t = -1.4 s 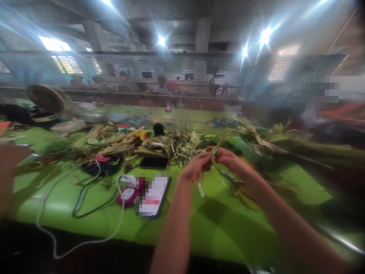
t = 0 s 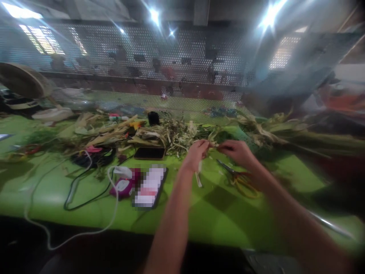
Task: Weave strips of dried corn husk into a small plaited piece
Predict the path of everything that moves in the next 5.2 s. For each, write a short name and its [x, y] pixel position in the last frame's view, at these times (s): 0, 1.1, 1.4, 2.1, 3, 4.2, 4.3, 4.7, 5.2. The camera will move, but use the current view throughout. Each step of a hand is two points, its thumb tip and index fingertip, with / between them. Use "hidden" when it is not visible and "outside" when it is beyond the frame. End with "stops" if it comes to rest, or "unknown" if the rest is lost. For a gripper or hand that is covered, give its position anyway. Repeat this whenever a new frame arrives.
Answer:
left hand: [210, 143]/[212, 148] [207, 147]/[207, 152] [212, 152]/[214, 157] [211, 143]/[211, 145] [213, 149]/[211, 144] [206, 153]/[208, 152] [207, 153]/[209, 151] [208, 151]/[206, 150] [207, 152]/[205, 151]
right hand: [219, 150]/[217, 150] [214, 155]/[209, 155] [217, 151]/[213, 151] [218, 153]/[214, 152] [213, 141]/[216, 144] [214, 150]/[206, 148] [213, 150]/[206, 148] [213, 150]/[210, 148] [211, 150]/[213, 151]

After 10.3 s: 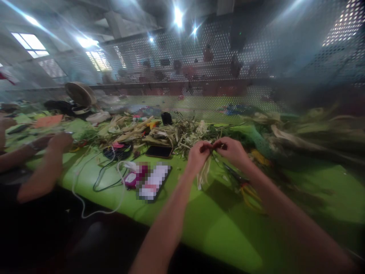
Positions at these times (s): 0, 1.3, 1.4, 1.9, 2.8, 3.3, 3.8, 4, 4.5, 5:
left hand: [208, 150]/[212, 147] [205, 145]/[204, 146] [207, 145]/[205, 146] [207, 144]/[204, 146] [205, 146]/[204, 144] [209, 149]/[212, 146] stops
right hand: [218, 149]/[213, 146] [221, 143]/[224, 144] [221, 142]/[223, 143] [220, 142]/[223, 143] [208, 152]/[213, 153] [211, 150]/[216, 151] [223, 137]/[226, 138] [223, 140]/[224, 138] [214, 147]/[212, 146] [215, 149]/[213, 149]

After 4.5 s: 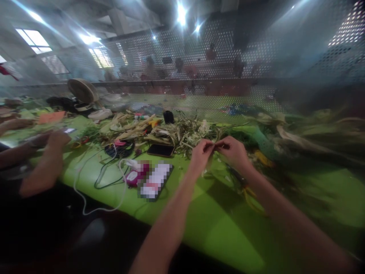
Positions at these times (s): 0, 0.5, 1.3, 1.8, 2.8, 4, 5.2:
left hand: [214, 146]/[214, 146] [214, 146]/[212, 146] [218, 151]/[209, 149] [213, 152]/[220, 149] [218, 154]/[216, 152] [204, 144]/[204, 146] [214, 146]/[214, 144]
right hand: [217, 147]/[215, 146] [218, 149]/[216, 149] [218, 150]/[218, 151] [219, 150]/[222, 153] [219, 149]/[220, 150] [216, 149]/[219, 149] [216, 145]/[217, 148]

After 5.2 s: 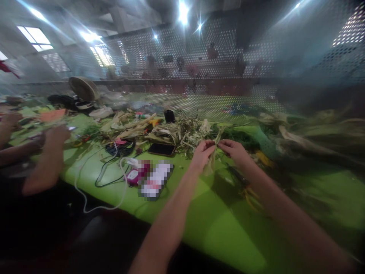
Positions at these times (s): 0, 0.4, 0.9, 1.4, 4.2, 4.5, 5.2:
plaited corn husk strips: [216, 147] [214, 147] [216, 147] [216, 149] [215, 155] [215, 154] [219, 153]
yellow-handled scissors: [248, 186] [248, 186] [248, 186] [248, 186] hidden hidden [229, 181]
left hand: [215, 146]/[215, 144] [215, 151]/[214, 145] [216, 148]/[217, 148] [214, 147]/[212, 154] [216, 144]/[215, 150] [216, 145]/[214, 152] [223, 149]/[219, 156]

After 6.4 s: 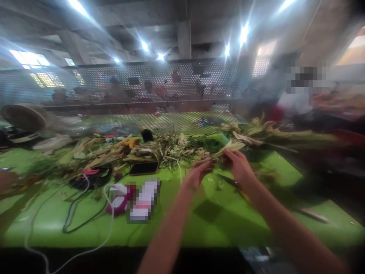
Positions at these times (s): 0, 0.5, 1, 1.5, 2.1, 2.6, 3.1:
plaited corn husk strips: [218, 155] [216, 159] [198, 152] [207, 155] [206, 156] [196, 158] [206, 157]
left hand: [208, 161]/[208, 156] [213, 169]/[215, 170] [200, 157]/[202, 161] [202, 165]/[204, 169] [202, 164]/[203, 167] [198, 162]/[199, 163] [207, 163]/[206, 163]
right hand: [224, 150]/[222, 153] [215, 155]/[220, 160] [207, 160]/[212, 165] [217, 142]/[218, 142] [215, 146]/[218, 148] [201, 171]/[202, 173] [208, 152]/[209, 154]

